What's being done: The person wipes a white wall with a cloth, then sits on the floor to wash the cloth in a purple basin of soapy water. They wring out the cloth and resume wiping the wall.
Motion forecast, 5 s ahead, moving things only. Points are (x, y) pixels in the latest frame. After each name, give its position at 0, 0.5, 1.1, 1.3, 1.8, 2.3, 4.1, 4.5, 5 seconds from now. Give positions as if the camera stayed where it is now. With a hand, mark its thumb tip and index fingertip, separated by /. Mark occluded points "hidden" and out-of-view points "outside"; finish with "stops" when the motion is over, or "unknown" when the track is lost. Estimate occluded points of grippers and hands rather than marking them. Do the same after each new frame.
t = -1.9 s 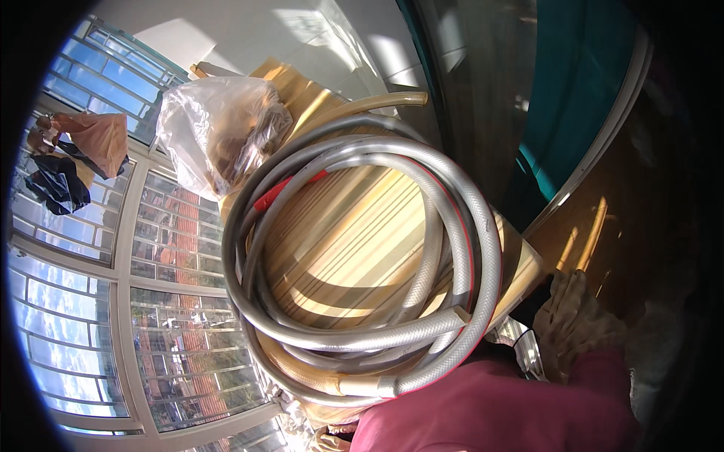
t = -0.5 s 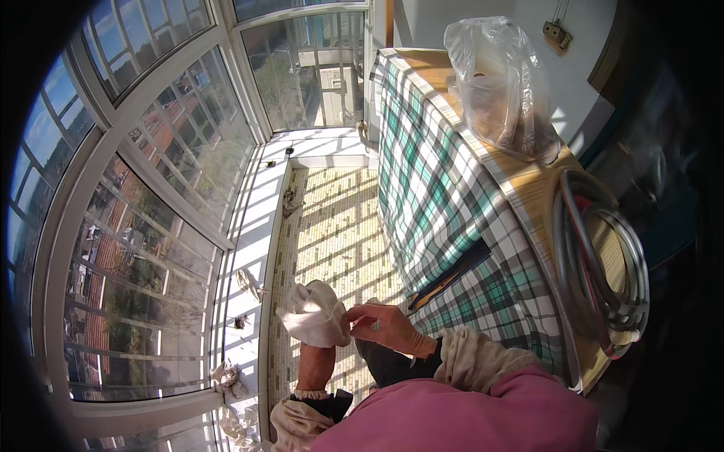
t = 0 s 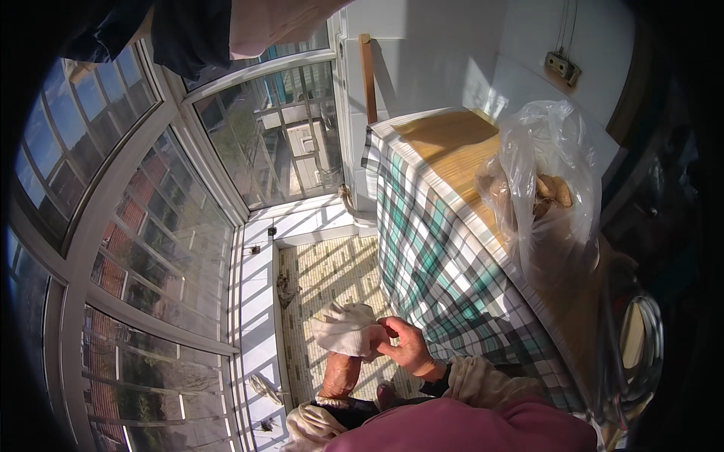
off-white cleaning cloth: (345, 329) (304, 243) (311, 196) (314, 185) (307, 146) (301, 127) (310, 111) (277, 130) (269, 135)
long wooden stick: (369, 81) (369, 81) (369, 81) (369, 81) (362, 76) (371, 78) (367, 94) (340, 85) (337, 80)
left hand: (363, 337)/(376, 334) (298, 247)/(311, 250) (311, 188)/(319, 192) (320, 176)/(329, 180) (308, 140)/(316, 143) (310, 126)/(318, 125) (304, 102)/(315, 104) (276, 125)/(275, 123) (271, 134)/(265, 127)
right hand: (378, 344)/(380, 325) (302, 257)/(304, 245) (317, 208)/(314, 205) (331, 203)/(329, 202) (356, 162)/(365, 161) (374, 111)/(392, 107) (366, 130)/(372, 130) (344, 110)/(350, 111) (323, 111)/(329, 111)

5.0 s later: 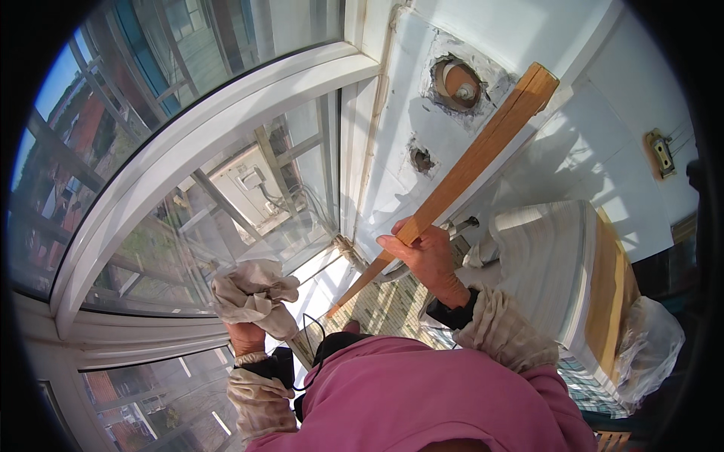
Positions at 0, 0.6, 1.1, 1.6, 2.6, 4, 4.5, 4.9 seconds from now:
off-white cleaning cloth: (256, 296) (260, 296) (330, 286) (448, 265) (465, 314) (447, 258) (460, 105) (537, 91)
long wooden stick: (443, 194) (354, 162) (336, 169) stops
left hand: (258, 292)/(232, 278) (255, 293)/(243, 279) (344, 286)/(339, 270) (443, 277)/(448, 261) (442, 274)/(447, 269) (442, 270)/(444, 243) (455, 143)/(481, 109) (529, 105)/(523, 95)
right hand: (383, 244)/(396, 239) (333, 186)/(348, 187) (378, 234)/(378, 238) (479, 300)/(470, 287) (500, 302)/(497, 309) (600, 320)/(608, 305) (593, 332)/(599, 322) (588, 332)/(598, 322)

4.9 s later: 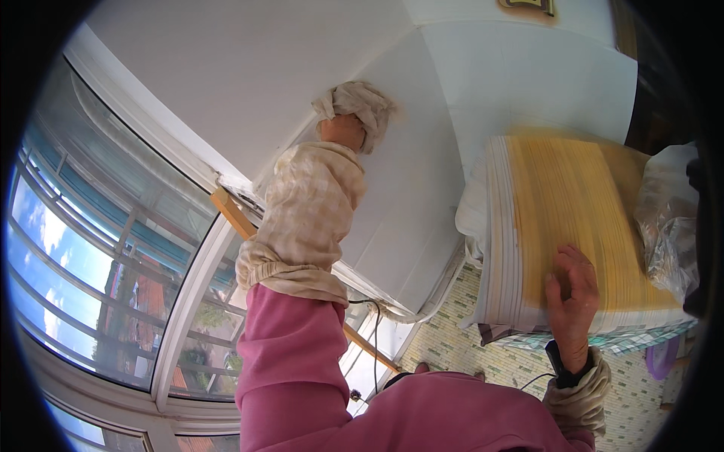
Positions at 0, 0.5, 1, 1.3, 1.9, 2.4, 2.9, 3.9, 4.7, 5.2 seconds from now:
off-white cleaning cloth: (356, 110) (283, 200) (346, 99) (371, 73) (404, 51) (393, 182) (358, 122) (389, 294) (413, 234) (376, 141)
left hand: (358, 128)/(353, 124) (290, 208)/(275, 191) (352, 121)/(345, 109) (376, 83)/(374, 71) (409, 62)/(406, 52) (391, 187)/(389, 181) (359, 136)/(352, 121) (385, 312)/(387, 281) (288, 250)/(288, 231) (299, 187)/(300, 162)
right hand: (559, 278)/(562, 259) (560, 280)/(566, 257) (582, 272)/(581, 254) (581, 272)/(581, 254) (579, 271)/(589, 258) (576, 272)/(582, 254) (575, 270)/(581, 251) (430, 334)/(425, 334) (421, 243)/(408, 227) (366, 149)/(367, 136)

